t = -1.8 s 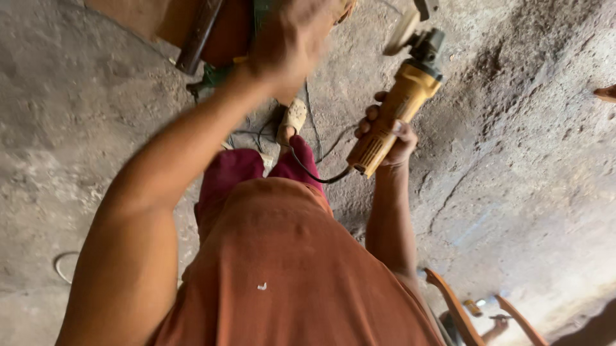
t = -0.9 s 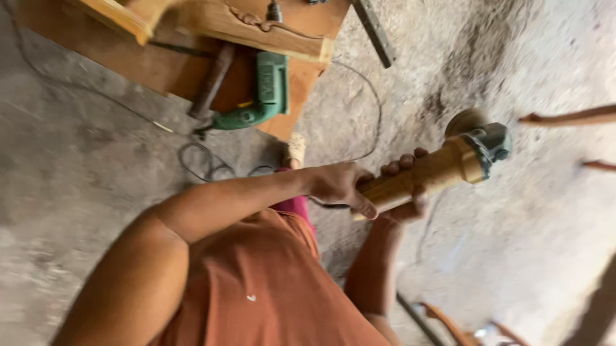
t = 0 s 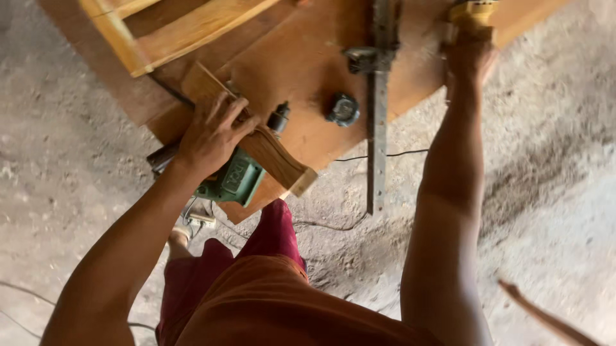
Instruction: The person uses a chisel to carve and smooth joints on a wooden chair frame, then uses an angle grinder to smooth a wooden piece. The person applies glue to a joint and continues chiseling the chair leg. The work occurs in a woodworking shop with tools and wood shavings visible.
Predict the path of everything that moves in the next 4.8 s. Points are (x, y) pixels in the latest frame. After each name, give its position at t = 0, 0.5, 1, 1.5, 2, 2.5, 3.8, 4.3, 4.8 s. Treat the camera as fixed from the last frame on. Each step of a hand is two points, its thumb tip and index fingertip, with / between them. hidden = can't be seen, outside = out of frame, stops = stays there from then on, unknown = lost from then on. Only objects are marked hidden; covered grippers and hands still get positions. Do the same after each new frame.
yellow angle grinder: (472, 17) outside outside outside hidden hidden hidden hidden hidden
carved wooden chair rail: (248, 135) (114, 224) outside outside outside outside outside outside outside
left hand: (236, 131)/(254, 118) (108, 223)/(98, 199) outside outside outside outside outside outside outside
right hand: (436, 34)/(470, 14) (439, 34)/outside (228, 128)/(240, 103) (22, 120)/(17, 105) outside outside outside outside outside

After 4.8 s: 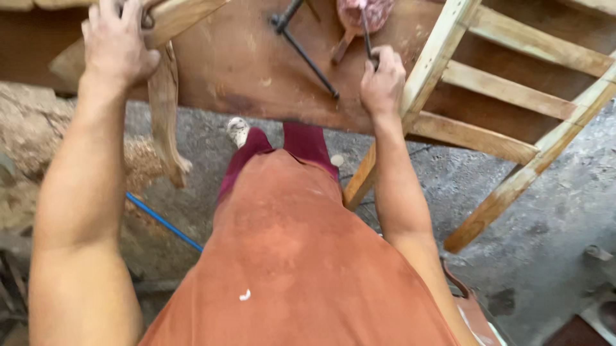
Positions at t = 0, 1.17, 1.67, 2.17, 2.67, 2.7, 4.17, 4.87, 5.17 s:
carved wooden chair rail: (149, 29) (150, 29) (150, 29) (150, 29) (150, 29) (150, 29) (26, 109) (30, 105) (24, 104)
dark-handled putty knife: (369, 46) (386, 52) (376, 42) (375, 31) (396, 36) (397, 37) (135, 74) (114, 72) (141, 83)
right hand: (370, 61)/(376, 51) (389, 69)/(391, 55) (382, 60)/(381, 45) (383, 46)/(379, 32) (398, 41)/(392, 31) (399, 43)/(392, 33) (165, 76)/(114, 61) (138, 71)/(98, 68) (178, 88)/(128, 85)

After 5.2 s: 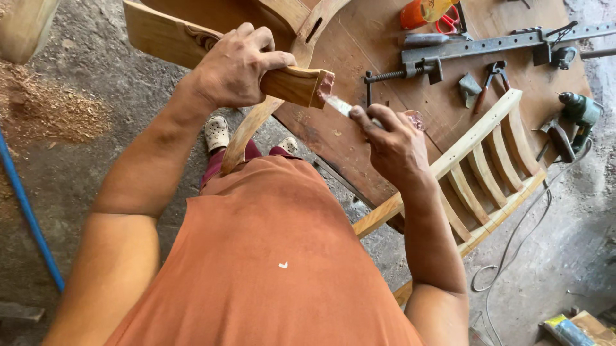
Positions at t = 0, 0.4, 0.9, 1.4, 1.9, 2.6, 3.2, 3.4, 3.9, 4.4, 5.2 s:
carved wooden chair rail: (227, 58) (236, 68) (233, 75) (237, 76) (233, 79) (255, 79) (283, 83) (275, 84) (271, 88) (275, 95) (265, 121)
dark-handled putty knife: (356, 113) (368, 109) (370, 108) (359, 124) (370, 112) (364, 125) (356, 119) (344, 128) (346, 117) (342, 113) (362, 135)
left hand: (263, 78)/(291, 63) (268, 88)/(292, 64) (270, 95)/(294, 77) (270, 96)/(294, 71) (266, 99)/(292, 79) (282, 88)/(297, 60) (299, 90)/(310, 57) (302, 93)/(308, 58) (297, 96)/(303, 63) (289, 103)/(304, 74) (281, 112)/(293, 107)
right hand: (374, 130)/(354, 111) (364, 121)/(367, 101) (384, 117)/(369, 102) (378, 138)/(362, 122) (379, 121)/(372, 108) (376, 138)/(367, 125) (357, 143)/(361, 123) (350, 145)/(349, 125) (348, 137)/(350, 118) (344, 135)/(348, 115) (369, 149)/(370, 130)

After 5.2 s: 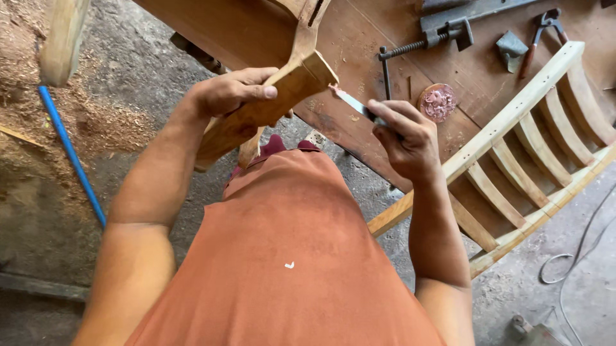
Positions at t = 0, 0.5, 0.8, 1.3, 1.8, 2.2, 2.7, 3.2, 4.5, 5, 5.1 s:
carved wooden chair rail: (262, 108) (239, 116) (235, 121) (234, 122) (230, 117) (229, 124) (231, 119) (238, 115) (298, 21) stops
dark-handled putty knife: (367, 111) (369, 106) (384, 112) (375, 111) (370, 106) (375, 104) (367, 113) (380, 112) (428, 137) stops
left hand: (276, 96)/(292, 90) (288, 114)/(298, 116) (286, 117)/(294, 122) (285, 117)/(292, 123) (283, 116)/(289, 122) (283, 123)/(284, 126) (284, 119)/(290, 122) (286, 115)/(290, 120) (329, 58)/(340, 56) (391, 135)/(394, 127) (391, 124)/(395, 118)
right hand: (378, 126)/(374, 104) (375, 116)/(365, 92) (395, 119)/(383, 98) (395, 114)/(382, 101) (393, 119)/(371, 104) (394, 110)/(375, 97) (393, 125)/(367, 114) (387, 121)/(382, 103) (435, 151)/(436, 137) (428, 161)/(435, 144) (425, 161)/(433, 143)

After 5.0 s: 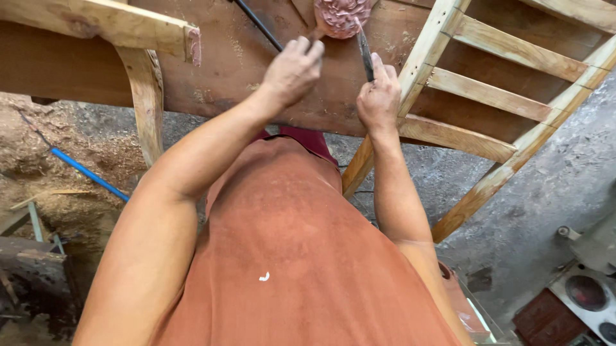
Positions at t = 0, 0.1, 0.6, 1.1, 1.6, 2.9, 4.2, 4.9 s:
carved wooden chair rail: (91, 19) (91, 19) (91, 19) (91, 19) (91, 19) (132, 29) (46, 66) (66, 79)
dark-handled putty knife: (366, 56) (363, 56) (337, 58) (354, 56) (376, 58) (277, 82) (225, 78) (230, 69)
round wooden paddle with pink putty: (342, 12) (341, 12) (343, 14) (342, 15) (344, 15) (318, 7) stops
left hand: (313, 71)/(314, 58) (304, 58)/(307, 46) (300, 55)/(303, 41) (303, 49)/(304, 48) (305, 45)/(305, 47) (161, 36)/(177, 4) (133, 50)/(142, 18) (155, 63)/(146, 17)
right hand: (374, 82)/(375, 54) (372, 82)/(373, 53) (352, 87)/(354, 56) (363, 82)/(367, 47) (377, 68)/(374, 43) (291, 95)/(279, 78) (263, 93)/(220, 77) (255, 87)/(232, 67)

